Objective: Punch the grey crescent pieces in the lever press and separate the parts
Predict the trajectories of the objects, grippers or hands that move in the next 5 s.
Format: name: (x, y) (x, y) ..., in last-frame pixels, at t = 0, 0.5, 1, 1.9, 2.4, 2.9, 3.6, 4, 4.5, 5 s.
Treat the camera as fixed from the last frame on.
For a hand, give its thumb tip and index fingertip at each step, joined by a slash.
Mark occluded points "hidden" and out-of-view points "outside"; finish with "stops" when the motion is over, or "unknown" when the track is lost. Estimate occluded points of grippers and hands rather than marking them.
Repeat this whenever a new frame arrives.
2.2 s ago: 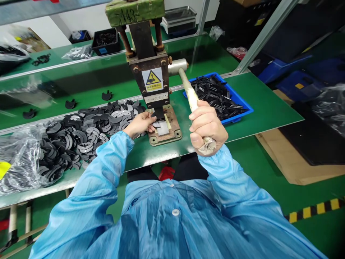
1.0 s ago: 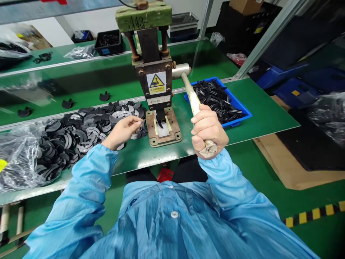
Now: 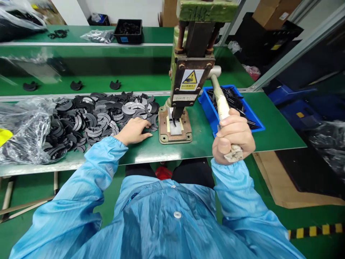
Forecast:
tape-wrapped press lever: (223, 106) (223, 107) (223, 106) (225, 106) (225, 106) (224, 105) (310, 22) (311, 39) stops
thin black strip: (176, 119) (176, 119) (176, 119) (176, 119) (176, 119) (176, 119) (175, 120) (182, 139) (181, 147) (180, 153)
grey crescent piece: (174, 122) (174, 122) (174, 122) (174, 122) (174, 122) (174, 122) (172, 120) (177, 139) (175, 146) (171, 156)
grey crescent piece: hidden (146, 132) (149, 133) (156, 129) (166, 116) (167, 118) (165, 119) (167, 136) (167, 145) (168, 146)
left hand: (151, 134)/(150, 127) (141, 134)/(146, 130) (143, 135)/(148, 131) (159, 133)/(156, 132) (170, 118)/(166, 119) (172, 120)/(164, 120) (173, 119)/(166, 121) (174, 138)/(164, 142) (176, 143)/(165, 146) (175, 147)/(165, 140)
right hand: (219, 140)/(223, 142) (219, 141)/(222, 141) (219, 140)/(221, 141) (218, 140)/(222, 142) (221, 139)/(222, 142) (223, 140)/(222, 143) (301, 53)/outside (175, 147)/(178, 138) (174, 148)/(174, 144) (176, 156)/(174, 154)

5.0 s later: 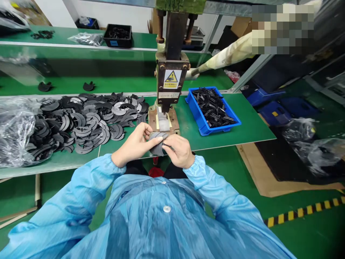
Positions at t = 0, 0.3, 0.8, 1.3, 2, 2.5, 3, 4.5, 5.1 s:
thin black strip: (167, 145) (166, 143) (160, 146) (133, 92) (114, 86) stops
grey crescent piece: (158, 147) (158, 149) (153, 151) (134, 95) hidden hidden hidden hidden hidden
grey crescent piece: (156, 138) (156, 140) (151, 143) (131, 91) hidden hidden hidden hidden hidden
thin black strip: hidden hidden hidden hidden hidden (233, 118) hidden (169, 154) (157, 128)
left hand: (162, 139)/(153, 134) (159, 144)/(155, 144) (144, 150)/(152, 151) (133, 91)/(131, 93) (132, 89)/(135, 98) (152, 141)/(150, 146) (153, 142)/(150, 148) (164, 159)/(166, 154) (158, 128)/(154, 127)
right hand: (163, 148)/(162, 145) (165, 147)/(164, 141) (166, 149)/(165, 142) (191, 130)/(191, 127) (190, 133)/(187, 133) (234, 117)/(235, 117) (226, 119)/(232, 115) (171, 156)/(173, 144) (200, 120)/(207, 105)

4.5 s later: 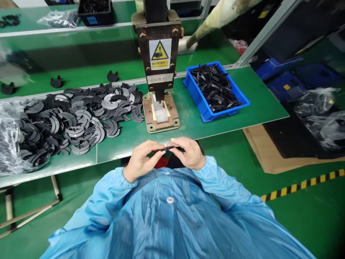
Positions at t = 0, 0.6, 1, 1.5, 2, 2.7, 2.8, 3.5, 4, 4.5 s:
tape-wrapped press lever: (224, 13) (224, 13) outside (203, 81) (201, 79) (200, 80) (199, 82) (202, 82) (200, 81) (199, 80)
thin black strip: (169, 148) (153, 121) (160, 107) stops
grey crescent piece: hidden hidden hidden hidden hidden (103, 158) (109, 156) (153, 104) (155, 106) (158, 108)
left hand: (163, 154)/(165, 149) (154, 120)/(150, 119) (157, 108)/(157, 109) (157, 109)/(159, 109) (112, 142)/(110, 137) (101, 165)/(105, 156) (104, 161)/(108, 155) (160, 104)/(153, 106) (163, 106)/(158, 105) (106, 147)/(105, 142)
right hand: (172, 150)/(171, 138) (201, 108)/(208, 87) unknown

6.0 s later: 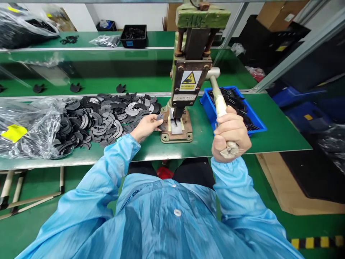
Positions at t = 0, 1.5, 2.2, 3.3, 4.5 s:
tape-wrapped press lever: (220, 105) (292, 44) stops
thin black strip: (177, 120) (174, 126) (177, 143) (155, 110) (143, 87)
grey crescent piece: (175, 122) (168, 127) (169, 143) (156, 111) hidden
grey crescent piece: (161, 121) (160, 126) (162, 142) (154, 108) hidden
left hand: (167, 120)/(160, 120) (167, 124)/(159, 127) (173, 140)/(161, 143) (158, 106)/(154, 109) (161, 144)/(158, 145)
right hand: (215, 136)/(218, 139) (203, 118)/(214, 103) (171, 147)/(170, 143) (199, 141)/(198, 135) (237, 122)/(237, 119)

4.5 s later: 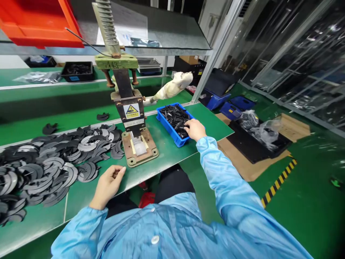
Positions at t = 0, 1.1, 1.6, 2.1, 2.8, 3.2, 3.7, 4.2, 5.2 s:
tape-wrapped press lever: (170, 89) (170, 89) (170, 89) (167, 89) (158, 121) (156, 122) (156, 122) (156, 122) (160, 122)
thin black strip: (184, 127) (147, 173) (143, 169) (135, 139) stops
grey crescent piece: hidden hidden hidden hidden hidden (79, 169) (83, 163) (85, 166) (127, 139)
left hand: (126, 168)/(124, 171) (144, 179)/(144, 175) (142, 171)/(139, 165) (132, 142)/(134, 142) (133, 150)/(136, 145) (96, 167)/(84, 164) (90, 164)/(86, 159) (96, 164)/(91, 165) (131, 138)/(125, 138)
right hand: (184, 127)/(184, 125) (149, 176)/(144, 172) (149, 169)/(141, 163) (187, 89)/(171, 75) (160, 148)/(166, 150) stops

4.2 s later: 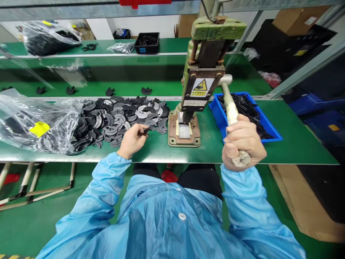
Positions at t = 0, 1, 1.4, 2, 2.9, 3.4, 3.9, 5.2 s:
grey crescent piece: (144, 132) (178, 122) (179, 124) (180, 126) (181, 126) (184, 126) stops
grey crescent piece: hidden hidden hidden hidden hidden hidden (161, 146) (177, 122)
left hand: (147, 133)/(144, 133) (180, 121)/(174, 119) (185, 122)/(178, 121) (184, 122)/(179, 122) (186, 125)/(182, 122) (159, 131)/(160, 122) (163, 150)/(165, 142) (181, 123)/(174, 123)

